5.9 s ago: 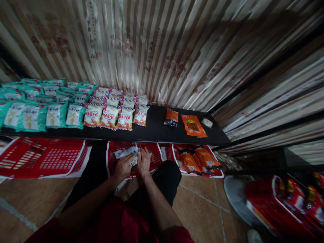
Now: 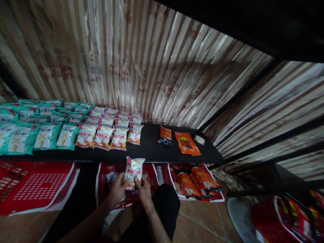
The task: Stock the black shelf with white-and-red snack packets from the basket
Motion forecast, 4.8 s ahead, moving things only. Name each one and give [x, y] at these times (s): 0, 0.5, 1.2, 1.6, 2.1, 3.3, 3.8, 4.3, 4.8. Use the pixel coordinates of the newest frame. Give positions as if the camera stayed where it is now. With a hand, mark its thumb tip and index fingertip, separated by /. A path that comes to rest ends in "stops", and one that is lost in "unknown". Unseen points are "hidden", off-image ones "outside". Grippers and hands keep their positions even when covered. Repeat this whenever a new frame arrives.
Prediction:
white-and-red snack packet: [134, 173] [136, 162] [139, 147] [139, 141] [138, 139] stops
left hand: [130, 179]/[130, 174] [131, 168]/[131, 165] [132, 154]/[132, 148] [132, 156]/[133, 147] [130, 155]/[133, 147] [128, 149]/[133, 140] [130, 148]/[134, 140] [132, 147]/[135, 138] [132, 146]/[134, 137]
right hand: [136, 178]/[134, 174] [138, 166]/[136, 165] [140, 151]/[141, 149] [140, 145]/[141, 145] [138, 143]/[139, 143] [140, 135]/[140, 132] [142, 133]/[141, 130] [146, 131]/[143, 128] [147, 125]/[139, 124]

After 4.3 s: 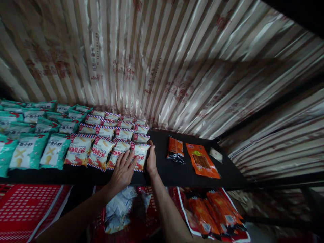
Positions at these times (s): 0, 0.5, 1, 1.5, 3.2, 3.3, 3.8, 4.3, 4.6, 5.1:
right hand: [153, 146]/[150, 141] [154, 138]/[144, 135] [156, 136]/[147, 133] [155, 129]/[144, 128] unknown

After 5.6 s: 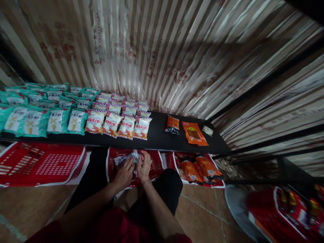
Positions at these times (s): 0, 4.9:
right hand: [142, 157]/[141, 152] [133, 162]/[129, 165]

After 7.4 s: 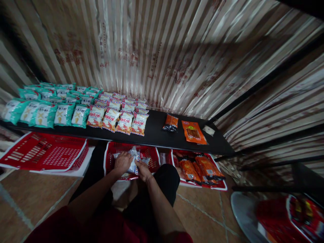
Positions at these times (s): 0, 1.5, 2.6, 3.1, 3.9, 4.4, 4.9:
left hand: [132, 157]/[132, 158] [127, 163]/[130, 154] [134, 179]/[135, 162] [133, 172]/[136, 162] [130, 166]/[131, 156] [131, 163]/[131, 156] [132, 163]/[132, 158]
right hand: [135, 160]/[134, 161] [137, 158]/[133, 160] [136, 158]/[132, 159] [137, 157]/[133, 159] [135, 159]/[134, 161] [135, 161]/[137, 154] [135, 161]/[133, 154]

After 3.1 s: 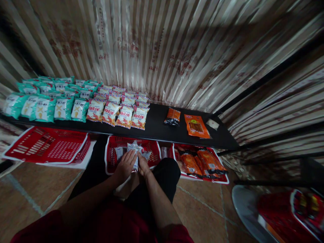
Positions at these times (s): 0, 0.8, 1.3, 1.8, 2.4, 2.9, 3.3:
white-and-red snack packet: [134, 161] [132, 152] [130, 155] [130, 157] [131, 159] [134, 157] [132, 156]
left hand: [133, 165]/[137, 156] [131, 159]/[132, 149] [131, 156]/[131, 149] [132, 156]/[133, 152] [136, 156]/[136, 155] [137, 151]/[135, 152] [136, 149]/[134, 148]

